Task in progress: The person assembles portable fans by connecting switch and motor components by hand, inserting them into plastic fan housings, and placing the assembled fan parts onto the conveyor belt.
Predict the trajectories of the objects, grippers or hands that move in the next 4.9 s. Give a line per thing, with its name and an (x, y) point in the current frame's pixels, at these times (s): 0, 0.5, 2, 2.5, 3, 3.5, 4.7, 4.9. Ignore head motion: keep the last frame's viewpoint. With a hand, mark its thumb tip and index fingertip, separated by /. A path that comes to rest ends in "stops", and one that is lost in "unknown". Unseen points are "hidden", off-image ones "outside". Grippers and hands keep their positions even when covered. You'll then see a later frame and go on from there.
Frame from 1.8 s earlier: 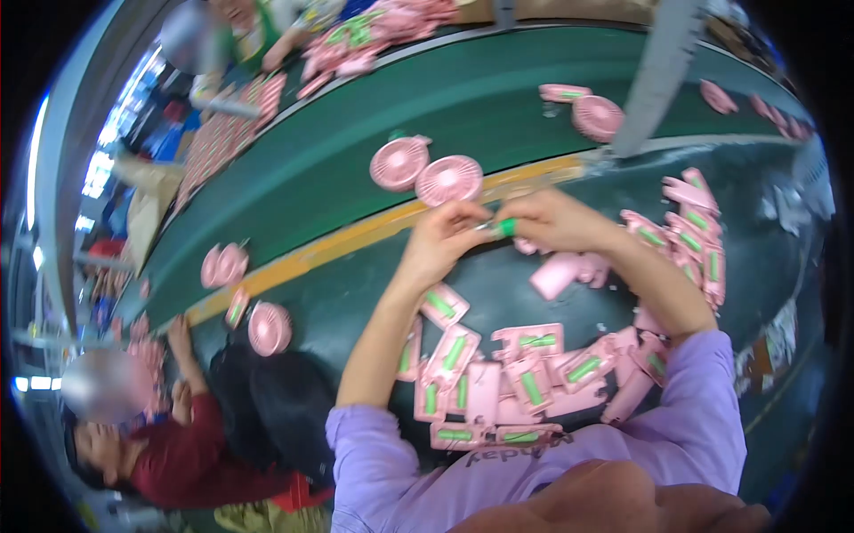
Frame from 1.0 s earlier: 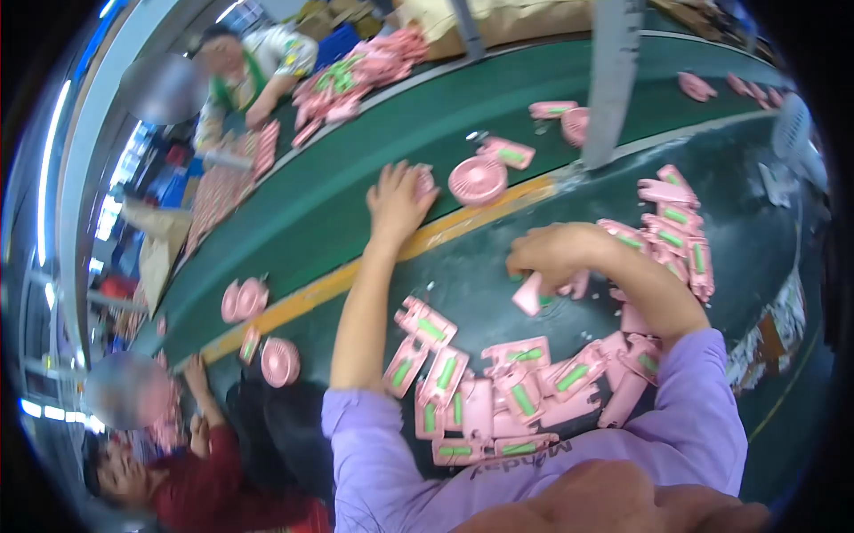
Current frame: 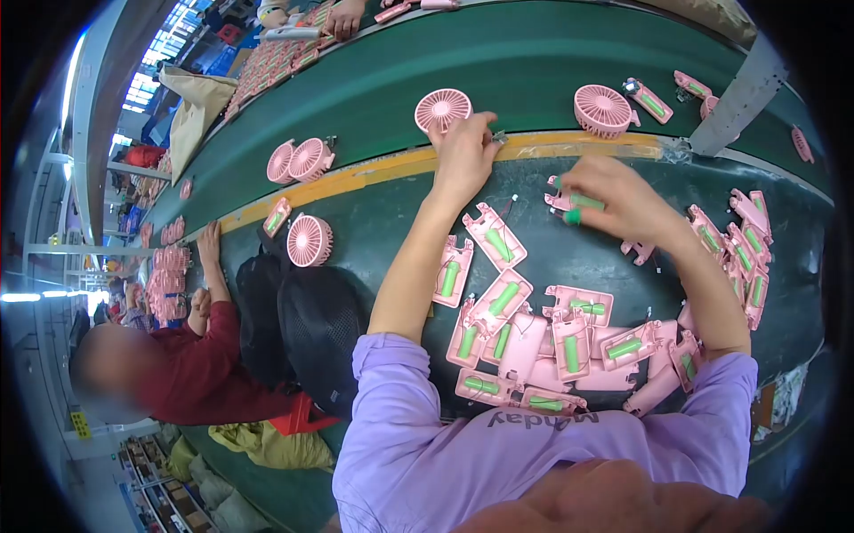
pink round fan head: (443, 112) (471, 112) (492, 74) stops
pink handle housing with battery: (574, 203) (575, 170) (560, 129) stops
pink round fan head: (310, 159) (310, 159) (310, 159) (375, 135) (418, 123) (488, 111) (540, 119) (526, 119)
pink handle housing with battery: (640, 248) (640, 248) (640, 248) (628, 244) (595, 187) (599, 204) (604, 194) (611, 194)
left hand: (498, 144)/(495, 127) (522, 153)/(525, 135) (507, 146)/(496, 110) (395, 144)/(388, 126) (447, 136)/(444, 124) (490, 127)/(489, 113) (562, 171)/(566, 151) (565, 170)/(569, 149)
right hand: (583, 209)/(572, 188) (592, 173)/(584, 165) (645, 198)/(629, 167) (650, 240)/(631, 207) (607, 198)/(608, 185) (595, 201)/(590, 185) (589, 168)/(577, 161) (590, 171)/(578, 165)

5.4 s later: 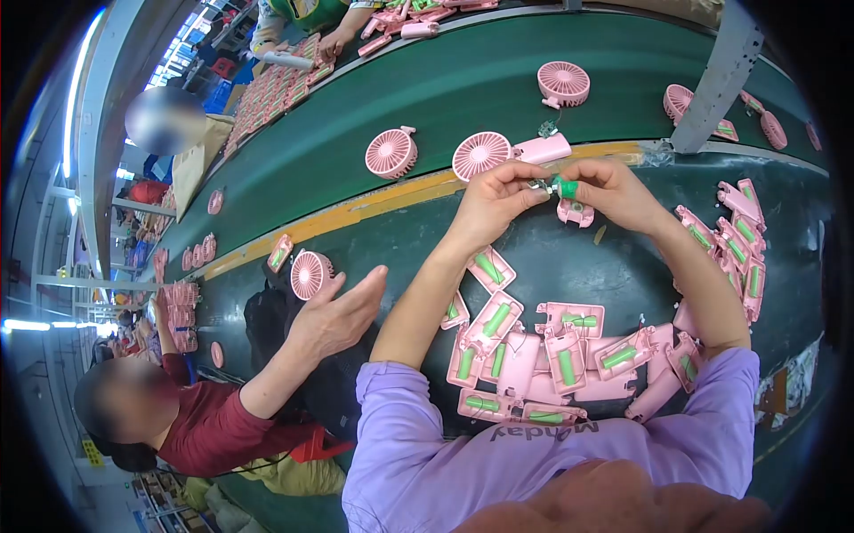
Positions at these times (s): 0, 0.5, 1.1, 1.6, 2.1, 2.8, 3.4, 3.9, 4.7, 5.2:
pink round fan head: (482, 156) (481, 160) (524, 139) (587, 65) stops
pink handle housing with battery: (575, 211) (579, 218) (595, 138) (652, 127) stops
pink round fan head: (390, 153) (390, 153) (419, 139) (391, 156) (395, 152) (407, 152) (472, 156) (491, 158) (485, 171) (540, 128)
pink handle housing with battery: (490, 266) (490, 266) (490, 266) (490, 266) (521, 225) (540, 236) (579, 211) (579, 222) (558, 254) (562, 144)
left hand: (542, 194)/(545, 174) (544, 200)/(544, 176) (473, 162)/(465, 135) (443, 155)/(433, 138) (428, 160)/(424, 143) (460, 163)/(457, 147) (538, 193)/(543, 174) (543, 196)/(551, 177) (549, 216)/(547, 196) (465, 183)/(434, 149)
right hand: (567, 192)/(559, 189) (565, 198)/(559, 200) (611, 121)/(604, 106) (538, 259)/(505, 229) (546, 200)/(530, 180) (544, 215)/(526, 199) (563, 180)/(552, 178) (563, 188)/(556, 196) (566, 207)/(572, 216) (606, 125)/(591, 118)

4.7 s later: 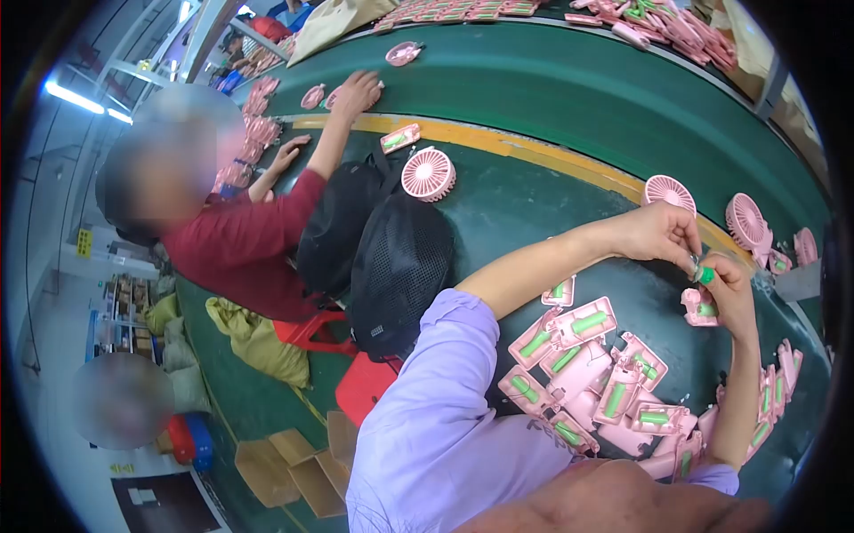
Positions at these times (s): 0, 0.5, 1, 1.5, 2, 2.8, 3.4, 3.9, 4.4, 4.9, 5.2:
pink round fan head: (669, 199) (728, 201) stops
pink handle housing with battery: (701, 306) (723, 222) (759, 218) (766, 232) stops
left hand: (690, 270)/(696, 253) (712, 211)/(706, 168) (462, 526)/(480, 511) (511, 527)/(548, 514) (439, 515)/(460, 510) (392, 492)/(419, 481) (596, 299)/(647, 336) (654, 443)/(653, 429) (436, 456)/(591, 443) (469, 467)/(576, 456) (470, 467)/(548, 424)
right hand: (700, 272)/(697, 281) (748, 231)/(739, 216) (736, 249)/(740, 218) (733, 251)/(735, 225) (730, 249)/(732, 222) (731, 252)/(732, 223) (736, 239)/(734, 216) (732, 241)/(732, 217) stops

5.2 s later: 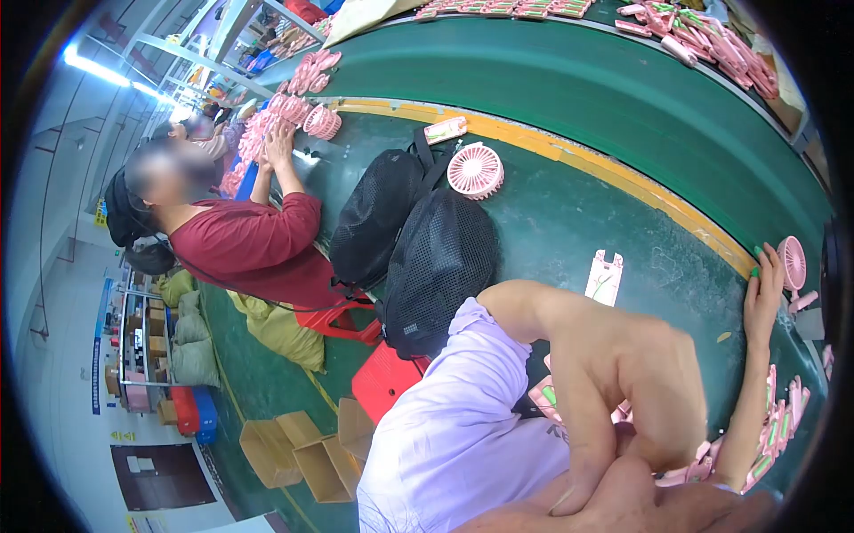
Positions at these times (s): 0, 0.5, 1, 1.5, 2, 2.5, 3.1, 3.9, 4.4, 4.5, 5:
left hand: (536, 499)/(610, 457) (704, 412)/(748, 415) (656, 498)/(715, 497) (615, 509)/(657, 513) (500, 503)/(554, 488) (511, 523)/(573, 476) (661, 440)/(695, 431) (394, 513)/(484, 498) (421, 470)/(479, 442) (425, 470)/(480, 443) (432, 489)/(478, 456)

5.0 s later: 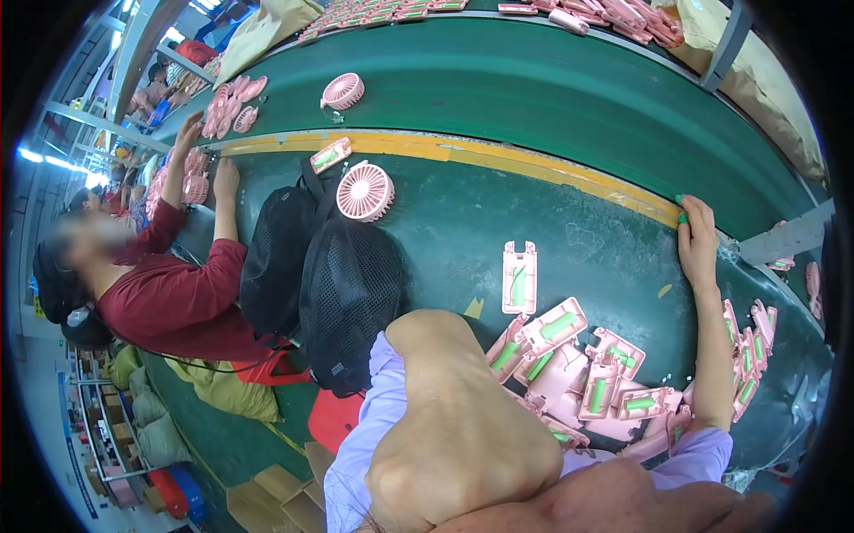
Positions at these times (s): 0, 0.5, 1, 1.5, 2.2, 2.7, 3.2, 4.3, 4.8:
left hand: outside/(417, 498) outside/(422, 506) outside/(421, 514) outside/(421, 506) outside/(428, 504) outside/(494, 509) outside/(479, 504) (410, 525)/(447, 485) (397, 525)/(441, 485)

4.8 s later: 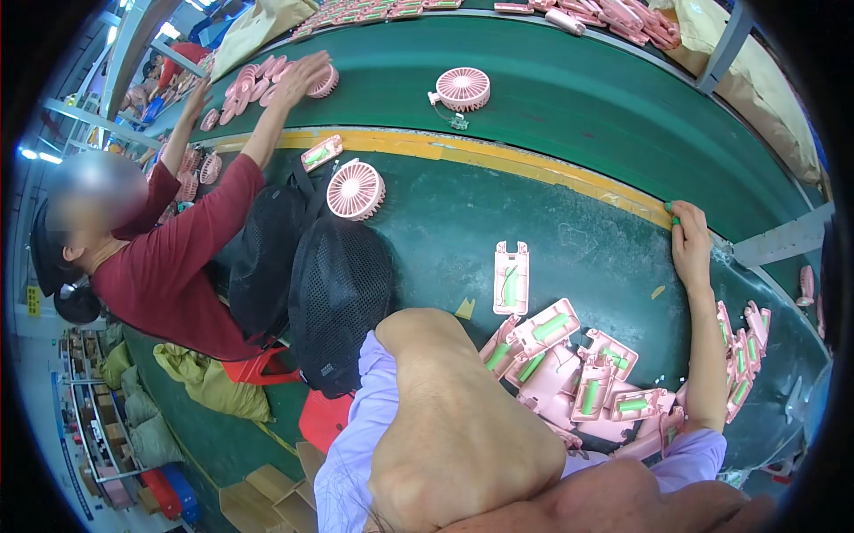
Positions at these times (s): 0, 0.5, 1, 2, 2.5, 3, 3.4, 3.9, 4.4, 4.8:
pink round fan head: (462, 89) (462, 89) (462, 89) (462, 89) (462, 89) (462, 89) (462, 89) (462, 89) (683, 159) (677, 172)
pink handle housing with battery: hidden hidden hidden hidden hidden hidden (768, 329) (768, 329) (764, 327) (720, 267)
pink handle housing with battery: hidden hidden hidden hidden hidden hidden (762, 328) (762, 328) (762, 328) (704, 262)
left hand: (386, 532)/(431, 490) outside/(435, 495) outside/(435, 496) outside/(432, 497) outside/(424, 501) outside/(434, 521) (626, 132)/(631, 152) (577, 151)/(590, 141) (587, 155)/(585, 147) (583, 170)/(579, 161)
right hand: (681, 224)/(675, 208) (681, 225)/(675, 208) (680, 224)/(675, 209) (680, 224)/(676, 208) (680, 224)/(675, 208) (683, 228)/(680, 214) (684, 229)/(681, 215) (686, 241)/(682, 230) (761, 341)/(774, 328) (715, 298)/(717, 281)

